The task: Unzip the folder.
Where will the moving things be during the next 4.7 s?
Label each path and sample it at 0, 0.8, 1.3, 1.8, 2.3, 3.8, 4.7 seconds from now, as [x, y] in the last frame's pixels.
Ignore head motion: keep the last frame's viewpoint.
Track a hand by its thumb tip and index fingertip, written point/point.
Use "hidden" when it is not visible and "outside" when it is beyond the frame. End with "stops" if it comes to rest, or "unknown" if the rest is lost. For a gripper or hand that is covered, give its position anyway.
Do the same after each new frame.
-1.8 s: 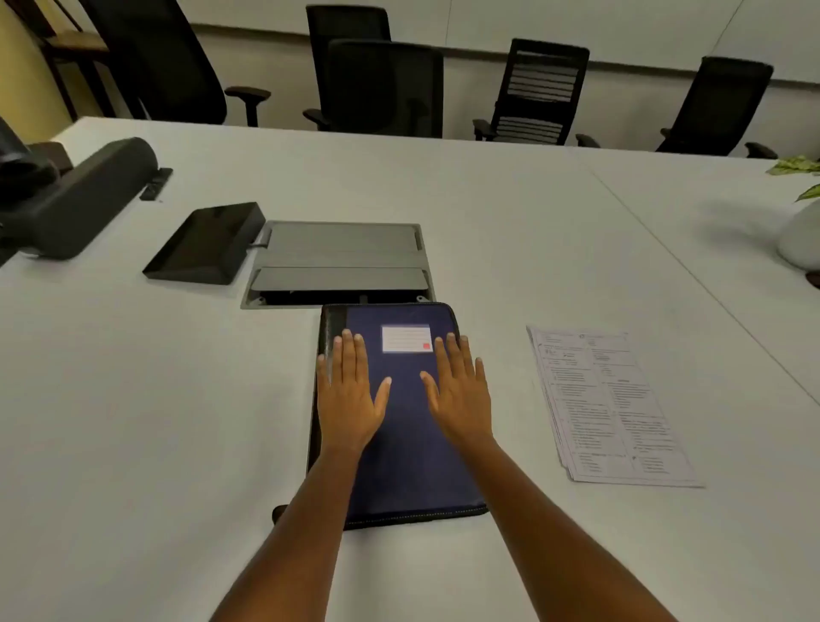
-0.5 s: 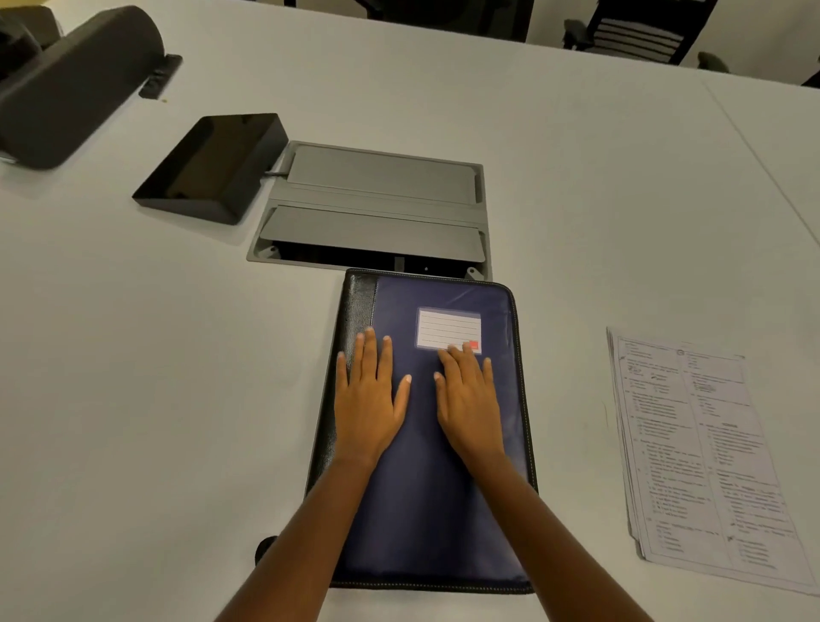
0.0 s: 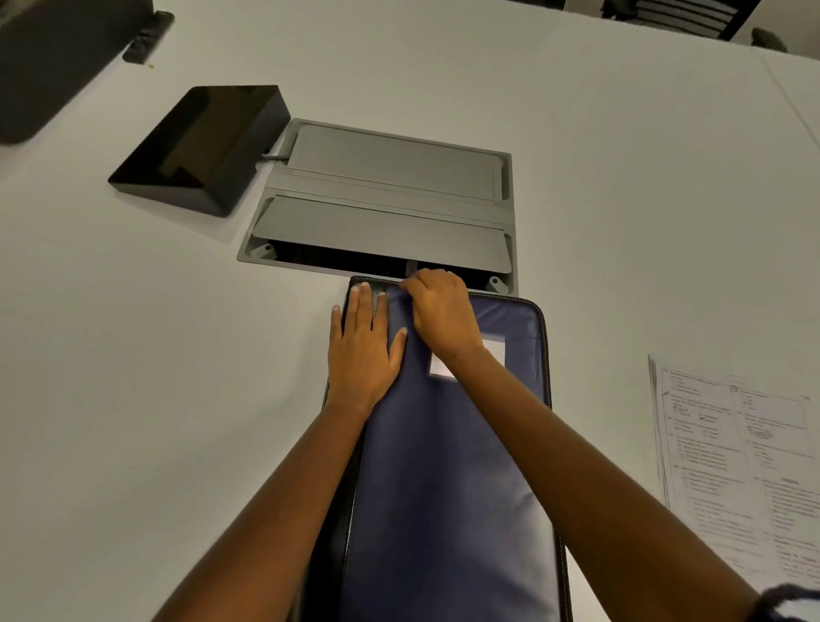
blue zippered folder: [439, 455] [439, 441] [441, 440] [440, 439] [442, 441] [416, 463] [414, 468]
left hand: [399, 324]/[376, 282] [391, 320]/[373, 284] [389, 322]/[371, 283] [387, 322]/[373, 283] [386, 325]/[375, 286] [519, 413]/[503, 364] [515, 410]/[502, 363]
right hand: [416, 293]/[406, 281] [368, 274]/[350, 275] [377, 267]/[369, 263] [431, 282]/[424, 280] [514, 296]/[505, 283] [568, 345]/[552, 337] [568, 429]/[556, 423]

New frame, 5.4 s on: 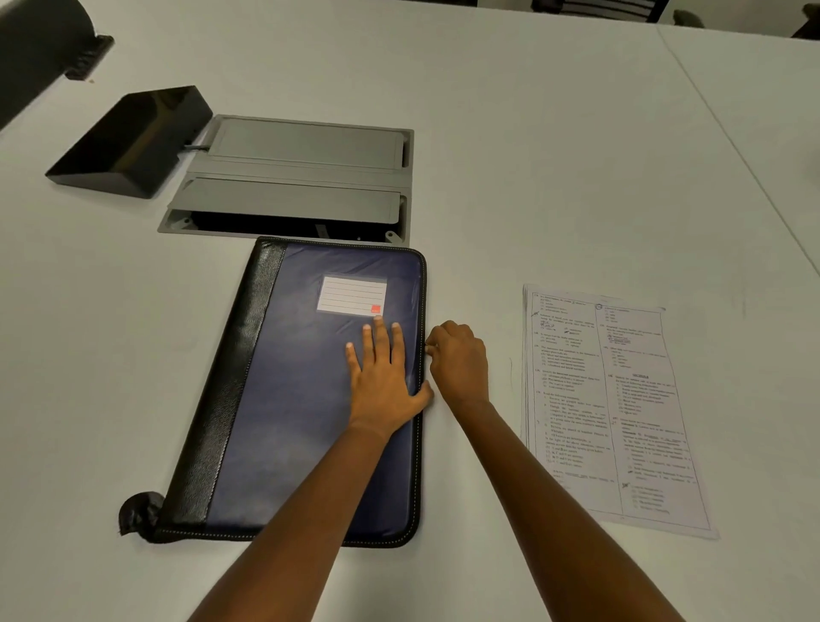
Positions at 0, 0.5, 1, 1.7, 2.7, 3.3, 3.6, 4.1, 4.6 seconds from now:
left hand: [431, 377]/[393, 318] [425, 373]/[401, 341] [408, 368]/[411, 334] [411, 358]/[408, 331] [401, 545]/[391, 431] [402, 530]/[396, 423] [422, 517]/[409, 414] [301, 533]/[309, 444] [251, 557]/[251, 424]
right hand: [434, 340]/[430, 336] [436, 340]/[435, 338] [439, 358]/[440, 357] [430, 425]/[431, 426] [435, 414]/[431, 408] [442, 482]/[435, 483] [442, 535]/[434, 535] [425, 542]/[424, 540] [418, 542]/[416, 534]

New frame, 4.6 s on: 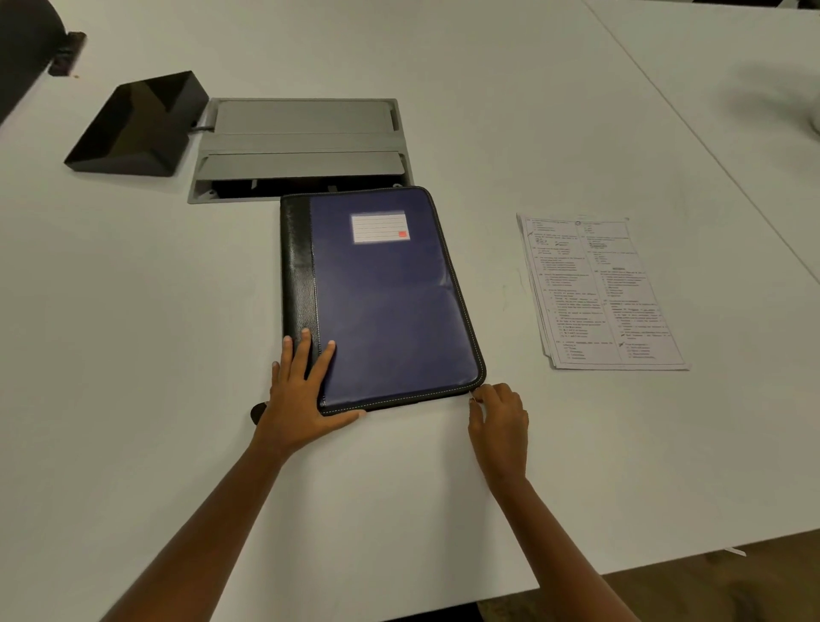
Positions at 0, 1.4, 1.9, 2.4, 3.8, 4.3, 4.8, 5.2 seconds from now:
left hand: [365, 409]/[324, 338] [403, 395]/[376, 354] [378, 424]/[366, 381] [382, 414]/[370, 372] [370, 415]/[362, 374] [385, 379]/[388, 345] [346, 389]/[331, 347] [322, 395]/[310, 346]
right hand: [477, 402]/[474, 398] [425, 407]/[430, 408] [485, 393]/[489, 396] [449, 403]/[451, 404] [462, 388]/[464, 383] [399, 398]/[401, 393] [397, 406]/[400, 401] [393, 414]/[392, 410]

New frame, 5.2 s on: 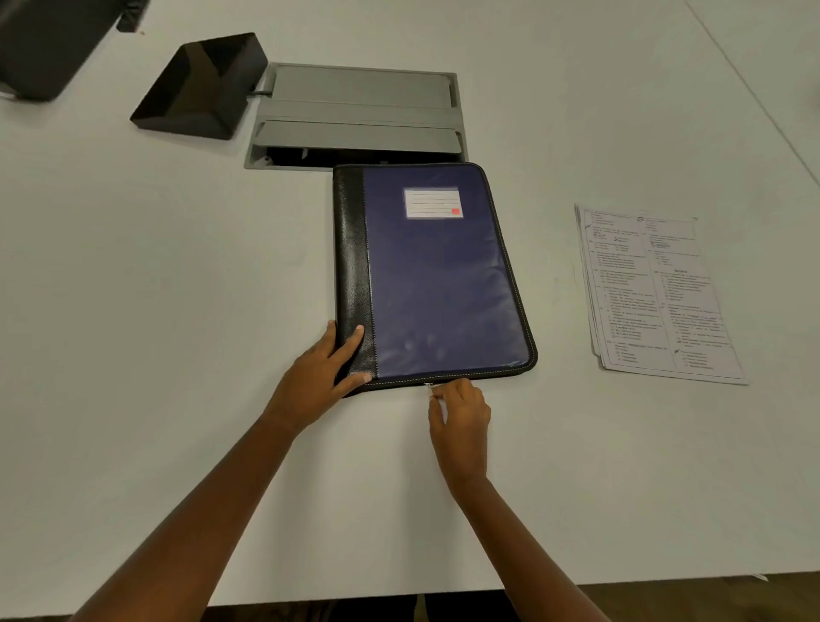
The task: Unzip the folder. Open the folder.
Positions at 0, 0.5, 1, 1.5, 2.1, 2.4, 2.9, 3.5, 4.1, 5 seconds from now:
blue zippered folder: [427, 272] [432, 276] [435, 273] [438, 271] [434, 272] [434, 271] [435, 271] [436, 272] [438, 269] [427, 296]
left hand: [367, 370]/[357, 321] [372, 369]/[358, 322] [388, 380]/[360, 353] [397, 371]/[367, 352] [339, 357]/[344, 338] [338, 360]/[350, 343] [341, 359]/[353, 346] [368, 332]/[354, 304] [376, 302]/[359, 295] [370, 218]/[364, 203]
right hand: [435, 397]/[435, 393] [415, 402]/[415, 395] [434, 394]/[436, 391] [407, 404]/[407, 397] [393, 409]/[390, 400] [379, 419]/[371, 407] [360, 420]/[359, 416] [513, 320]/[539, 293] [508, 281]/[513, 291] [440, 373]/[461, 384]

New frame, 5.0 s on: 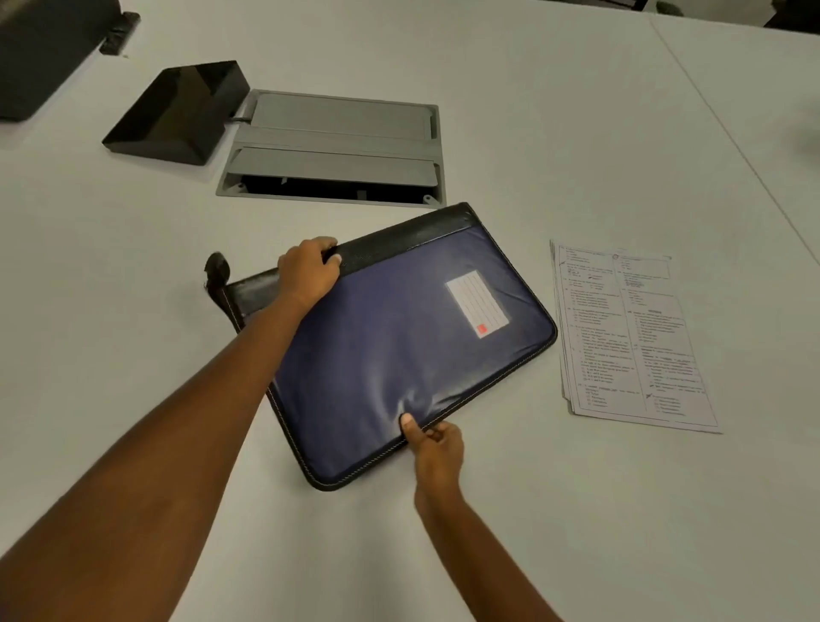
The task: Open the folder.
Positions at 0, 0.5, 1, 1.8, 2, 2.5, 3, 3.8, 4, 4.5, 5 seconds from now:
blue zippered folder: [391, 336] [394, 339] [389, 339] [392, 335] [398, 335] [403, 330] [405, 328] [404, 272] [400, 264] [397, 255] [394, 257]
left hand: [335, 254]/[331, 238] [360, 275]/[351, 254] [349, 314]/[338, 283] [314, 355]/[286, 324] [313, 339]/[287, 307] [312, 339]/[291, 304] [267, 323]/[243, 308] [244, 182]/[234, 164] [245, 172]/[237, 163] [272, 197]/[261, 186] [288, 214]/[269, 198]
right hand: [402, 417]/[421, 431] [366, 426]/[383, 431] [504, 356]/[499, 369] [490, 352]/[523, 322] [490, 363]/[524, 332] [492, 378]/[530, 345] [547, 352]/[542, 356] [569, 176]/[561, 177] [539, 184]/[548, 171] [503, 215]/[524, 186] [484, 244]/[507, 212]

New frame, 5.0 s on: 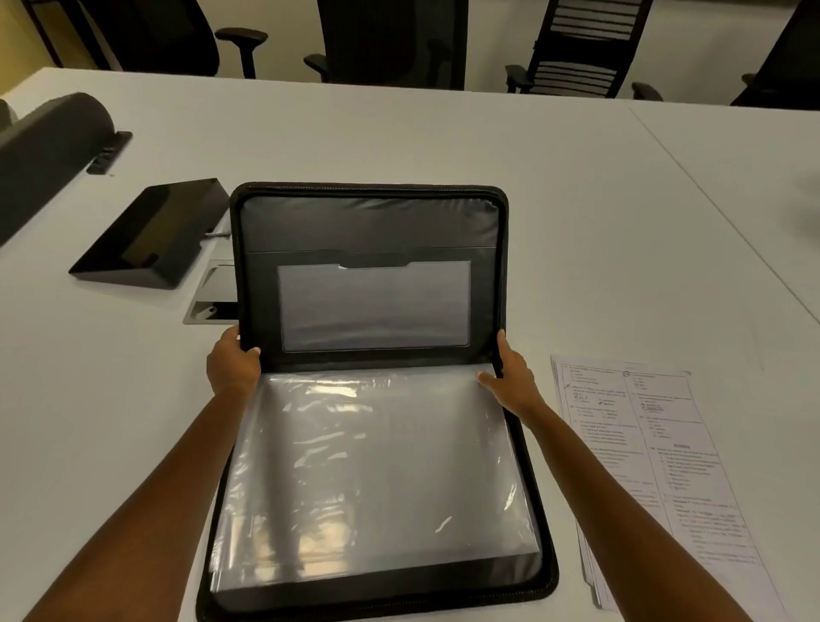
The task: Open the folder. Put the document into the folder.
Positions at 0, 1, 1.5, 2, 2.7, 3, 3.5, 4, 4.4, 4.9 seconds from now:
blue zippered folder: [375, 391] [374, 410] [366, 421] stops
stack of printed papers: [664, 475] [664, 475] [664, 475] [664, 475] [654, 482] [655, 481] [649, 468] [721, 414] [746, 450] [747, 466]
left hand: [256, 349]/[238, 330] [434, 437]/[411, 396] [580, 519]/[565, 469] [614, 505]/[587, 484] [601, 494]/[595, 498] [603, 503]/[565, 474] [577, 495]/[573, 460] [613, 475]/[613, 436] [671, 436]/[686, 424] [750, 345]/[737, 341]
right hand: [476, 372]/[499, 331] [514, 439]/[523, 409] [631, 507]/[628, 483] [640, 527]/[647, 497] [639, 523]/[644, 494] [640, 522]/[647, 494] [733, 534]/[768, 528] [788, 502]/[795, 486] [798, 518]/outside [818, 503]/outside

